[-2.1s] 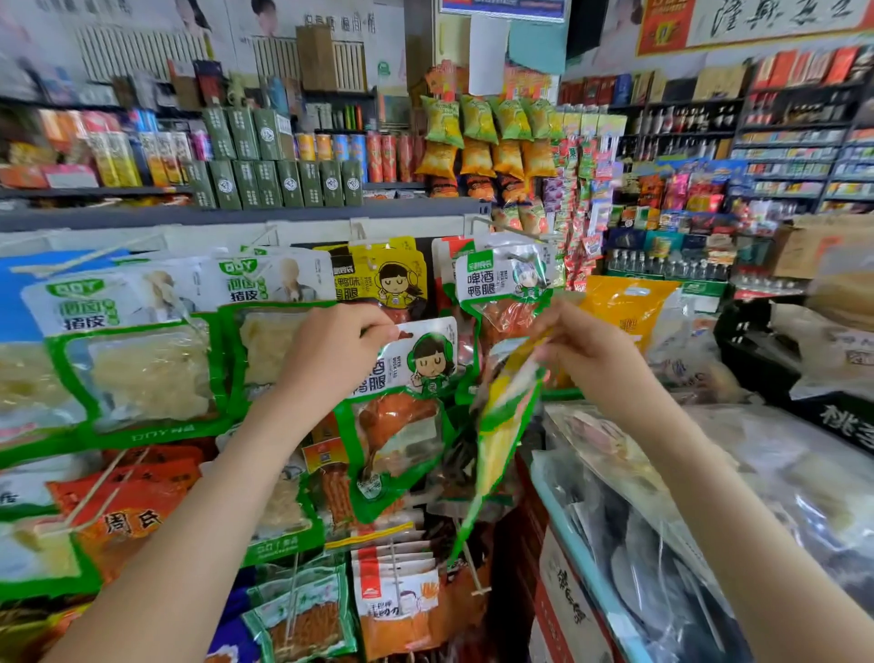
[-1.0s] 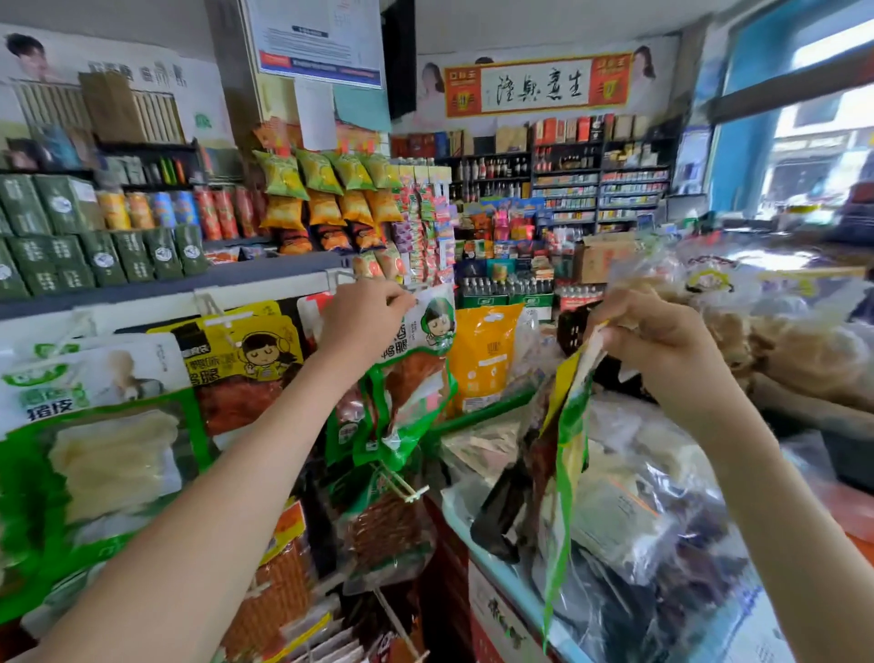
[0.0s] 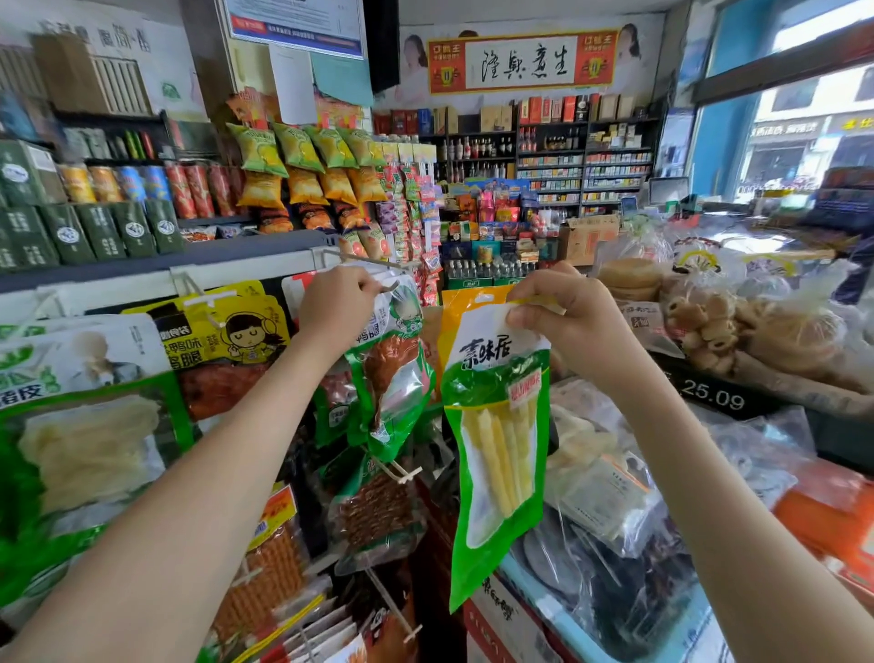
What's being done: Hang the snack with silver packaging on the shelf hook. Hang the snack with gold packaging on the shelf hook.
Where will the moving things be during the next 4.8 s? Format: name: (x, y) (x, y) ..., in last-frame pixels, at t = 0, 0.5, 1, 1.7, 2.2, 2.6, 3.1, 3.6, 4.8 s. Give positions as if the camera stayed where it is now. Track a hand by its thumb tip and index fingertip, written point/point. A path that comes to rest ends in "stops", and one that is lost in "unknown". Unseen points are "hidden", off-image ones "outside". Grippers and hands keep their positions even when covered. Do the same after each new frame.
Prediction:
green and white duck leg packet: (392, 364) (388, 337) (395, 343) stops
green bamboo shoot packet: (497, 440) (457, 462) (321, 509) (173, 570) (85, 608) outside (103, 630) (95, 622) outside
yellow and black duck leg packet: (457, 321) hidden hidden (320, 472) (283, 423) (244, 410) (242, 392) (245, 384) (247, 384)
left hand: (374, 275)/(373, 293) (348, 305)/(353, 312) (318, 404)/(275, 408) (92, 441)/(96, 458) (42, 457)/(40, 486) (4, 538)/outside (67, 504)/(62, 528) (41, 484)/(47, 502) (70, 553)/(76, 570)
right hand: (505, 311)/(507, 305) (451, 341)/(450, 335) (311, 386)/(309, 379) (277, 399)/(276, 408) (243, 327)/(235, 327) (227, 312)/(222, 320) (224, 302)/(225, 311) (239, 305)/(235, 308) (149, 515)/(145, 497)

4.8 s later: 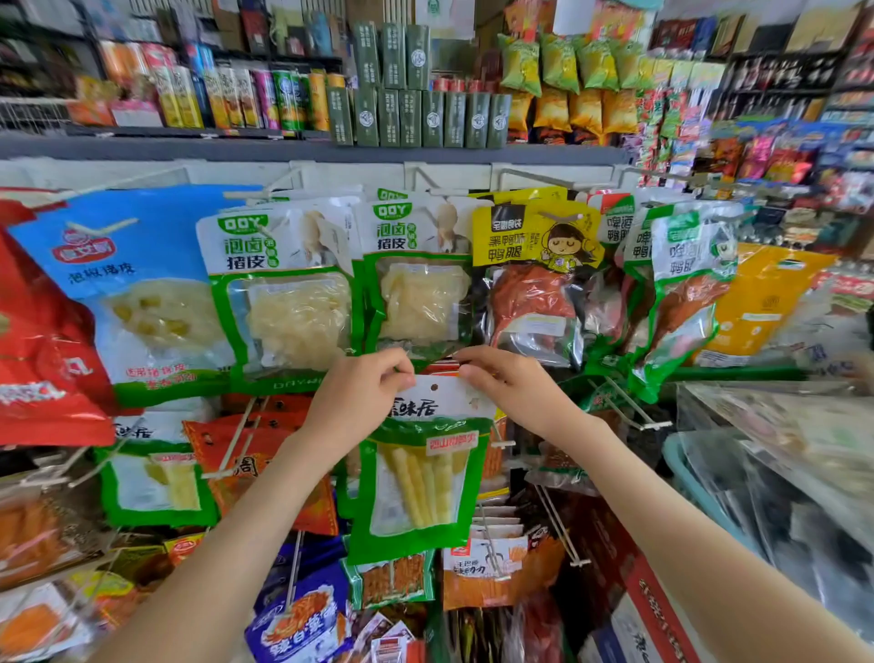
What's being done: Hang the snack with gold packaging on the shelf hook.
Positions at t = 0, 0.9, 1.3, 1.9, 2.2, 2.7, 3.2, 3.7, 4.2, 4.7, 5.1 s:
green bamboo shoot packet: (421, 468) (429, 438) (425, 529) (385, 560) (379, 547) (368, 537) (364, 558) (355, 550) (234, 595) (177, 604) (160, 551)
orange snack packet with black characters: (246, 465) (246, 465) (246, 465) (246, 465) (246, 465) (246, 465) (246, 465) (246, 465) (246, 465) (247, 511) (240, 553)
left hand: (412, 370)/(414, 384) (412, 351)/(412, 364) (433, 455)/(424, 465) (371, 515)/(369, 527) (350, 493)/(354, 501) (334, 484)/(339, 491) (333, 496)/(337, 505) (316, 504)/(318, 512) (155, 552)/(161, 563) (58, 555)/(68, 566) (25, 506)/(44, 506)
right hand: (463, 365)/(454, 351) (458, 355)/(461, 364) (441, 466)/(463, 477) (443, 483)/(434, 466) (418, 447)/(418, 405) (372, 441)/(366, 439) (397, 457)/(397, 441) (402, 487)/(387, 490) (268, 466)/(276, 400) (248, 467)/(251, 460) (242, 498)/(244, 504)

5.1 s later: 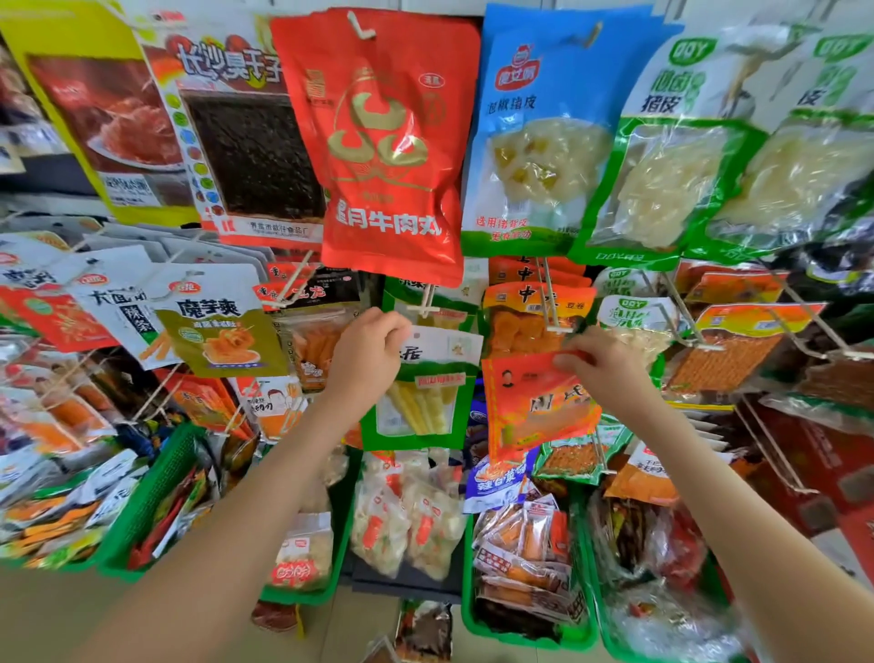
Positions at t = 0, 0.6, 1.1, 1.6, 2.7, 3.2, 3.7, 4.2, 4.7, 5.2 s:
green bamboo shoot packet: (422, 390) (430, 369) (429, 346) stops
orange snack packet with black characters: (539, 403) (534, 434) (512, 438) (475, 517) (137, 504) (163, 478) (186, 445) (190, 441) (208, 429) (214, 407)
left hand: (399, 326)/(405, 330) (412, 305)/(414, 301) (417, 343)/(392, 310) (467, 500)/(458, 491) (57, 467)/(59, 480) (111, 436)/(116, 441) (130, 407)/(134, 414) (132, 413)/(134, 419) (152, 398)/(150, 403) (130, 411)/(128, 391)
right hand: (558, 357)/(559, 363) (548, 390)/(549, 396) (532, 399)/(532, 404) (486, 486)/(486, 487) (91, 470)/(100, 478) (125, 436)/(126, 447) (154, 417)/(155, 414) (153, 419)/(145, 417) (176, 402)/(177, 402) (189, 410)/(205, 385)

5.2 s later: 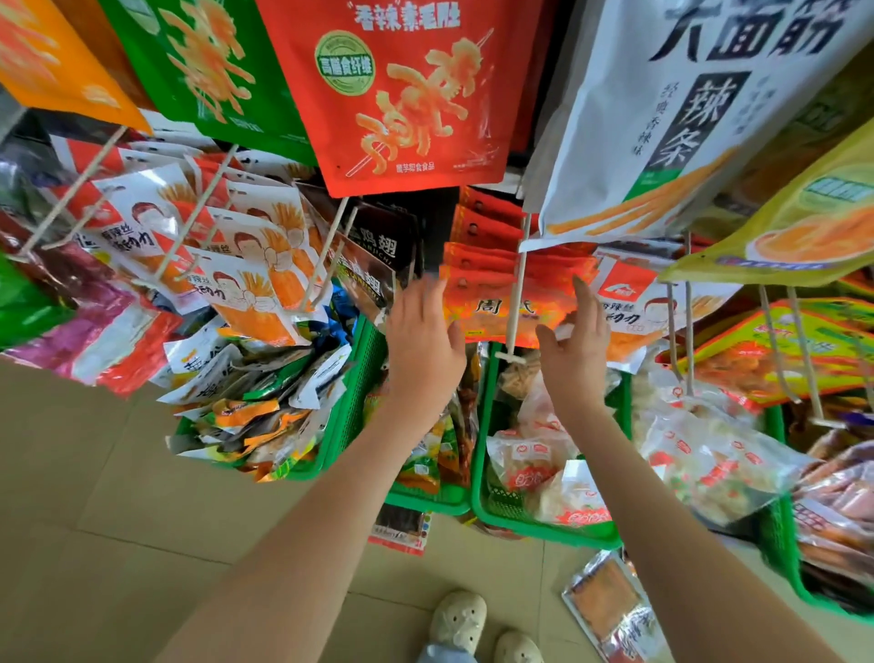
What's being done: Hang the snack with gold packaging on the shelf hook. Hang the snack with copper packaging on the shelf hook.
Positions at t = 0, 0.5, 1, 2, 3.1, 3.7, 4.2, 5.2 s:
silver packet of brown spicy slices: (615, 608) (615, 608) (615, 608) (705, 615) (704, 501) (630, 420) (574, 410) (581, 480)
white and orange cartoon snack packet: (639, 308) (639, 308) (639, 308) (639, 308) (639, 308) (639, 308) (615, 322) (748, 507)
left hand: (453, 319)/(439, 281) (531, 506)/(526, 476) (692, 648)/(687, 623) outside/(748, 659) (763, 491)/(782, 490) (628, 410)/(616, 421) (569, 412)/(561, 417) (610, 432)/(602, 413)
right hand: (542, 324)/(573, 280) (573, 516)/(571, 485) outside outside/(723, 662) (802, 477)/(792, 457) (706, 341)/(722, 295) (705, 319)/(682, 301) (821, 489)/(813, 511)

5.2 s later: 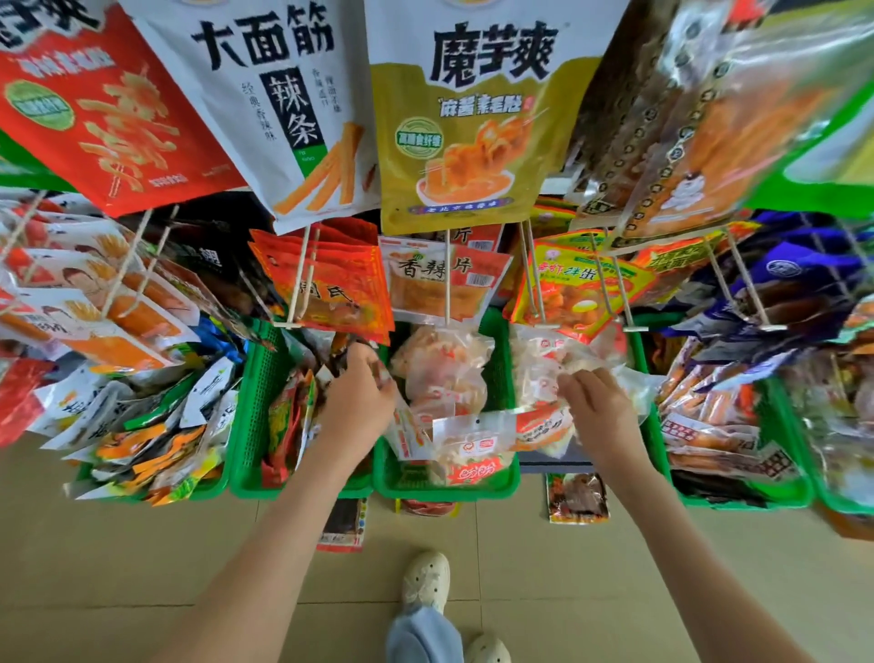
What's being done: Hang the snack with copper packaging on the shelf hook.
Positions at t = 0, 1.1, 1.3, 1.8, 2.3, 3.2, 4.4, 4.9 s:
silver packet of brown spicy slices: (402, 424) (457, 394) (459, 364) (453, 362) (470, 337) (458, 350) (450, 297) (450, 297)
white and orange cartoon snack packet: (546, 417) (527, 436) (520, 423) (497, 412) (485, 413) (449, 418) (456, 419) (227, 582)
left hand: (390, 372)/(382, 357) (438, 331)/(439, 350) (437, 337)/(439, 356) (429, 319)/(431, 329) (433, 313)/(435, 324) (439, 312)/(442, 322) (437, 354)/(441, 347) (163, 538)/(195, 524)
right hand: (563, 382)/(563, 401) (508, 381)/(515, 390) (529, 380)/(531, 384) (525, 396)/(513, 387) (509, 384)/(507, 384) (465, 387)/(464, 392) (486, 381)/(478, 389) (200, 491)/(243, 485)

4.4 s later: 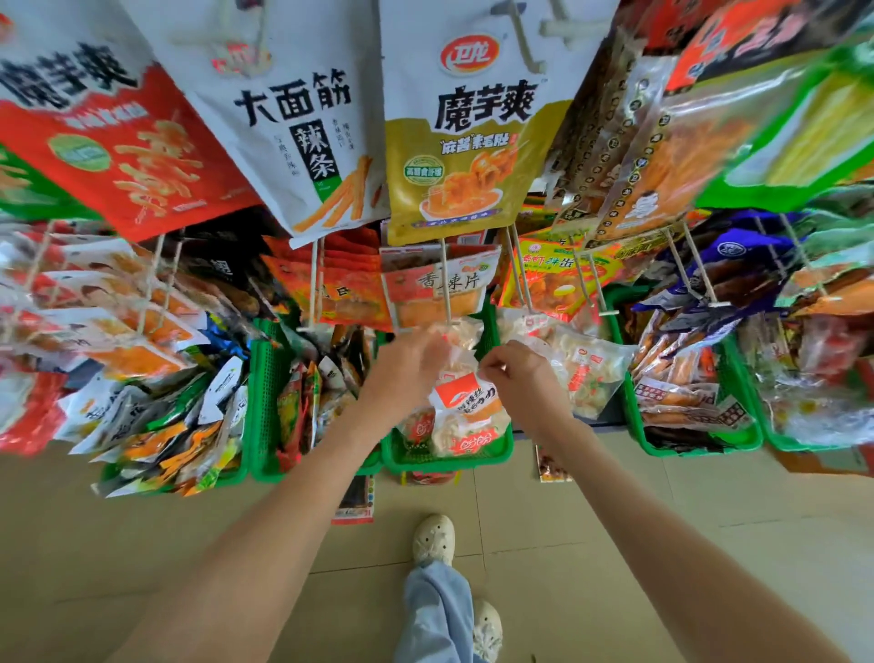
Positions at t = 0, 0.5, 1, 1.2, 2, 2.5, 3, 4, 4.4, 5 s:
white and orange cartoon snack packet: (464, 399) (310, 545) (12, 590) outside outside outside outside outside outside hidden
left hand: (447, 348)/(448, 340) (277, 504)/(289, 495) outside outside outside outside outside outside (57, 441)/(62, 418) (293, 529)/(293, 507)
right hand: (488, 367)/(482, 374) (300, 469)/(323, 463) outside/(11, 502) outside/(4, 439) outside outside outside outside (74, 426)/(69, 409) (348, 544)/(346, 530)

